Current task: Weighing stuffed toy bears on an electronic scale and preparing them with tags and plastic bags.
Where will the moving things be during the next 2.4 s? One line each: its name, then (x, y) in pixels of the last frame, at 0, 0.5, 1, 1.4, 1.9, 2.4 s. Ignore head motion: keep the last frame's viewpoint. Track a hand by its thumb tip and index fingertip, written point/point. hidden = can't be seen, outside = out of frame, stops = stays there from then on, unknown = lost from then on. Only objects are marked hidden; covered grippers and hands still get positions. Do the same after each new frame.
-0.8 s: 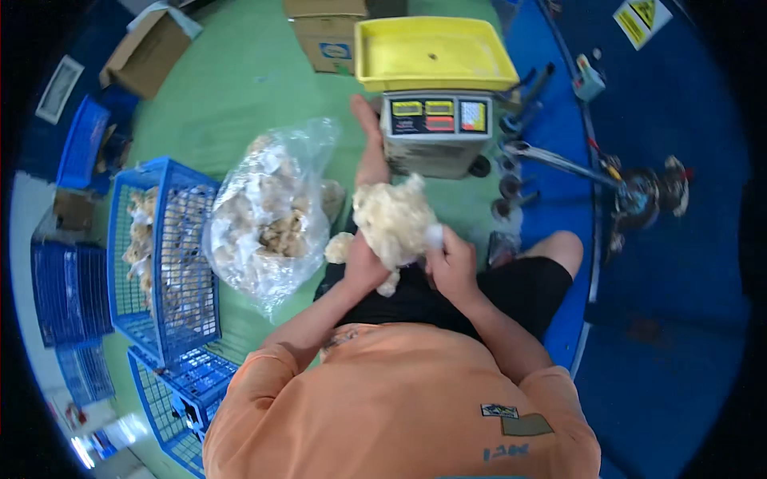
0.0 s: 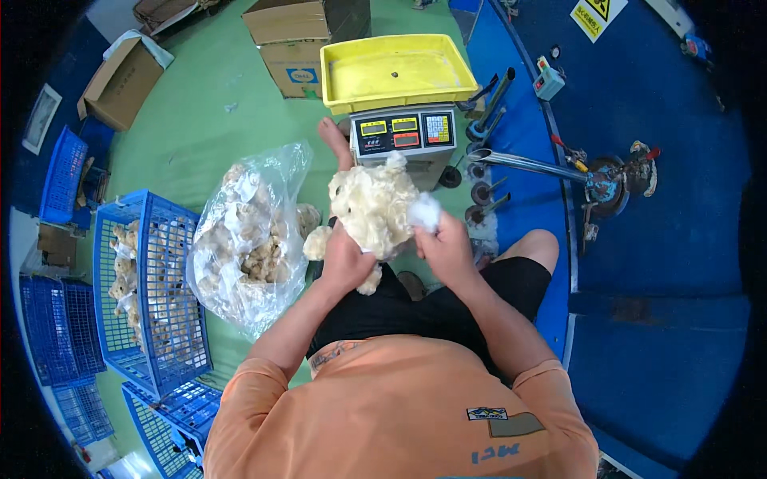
cream plush teddy bear: (372, 212) (361, 206) (118, 223) hidden hidden hidden
wad of white stuffing: (424, 213) (429, 212) (459, 210) (529, 215) hidden hidden
left hand: (381, 245)/(378, 213) (363, 235)/(356, 205) (144, 240)/(125, 239) (264, 228)/(264, 226) (297, 260)/(295, 263) (260, 232)/(263, 232)
right hand: (415, 232)/(411, 225) (424, 229)/(424, 222) (456, 220)/(452, 205) (529, 221)/(527, 211) (626, 322)/(623, 311) (570, 304)/(568, 297)

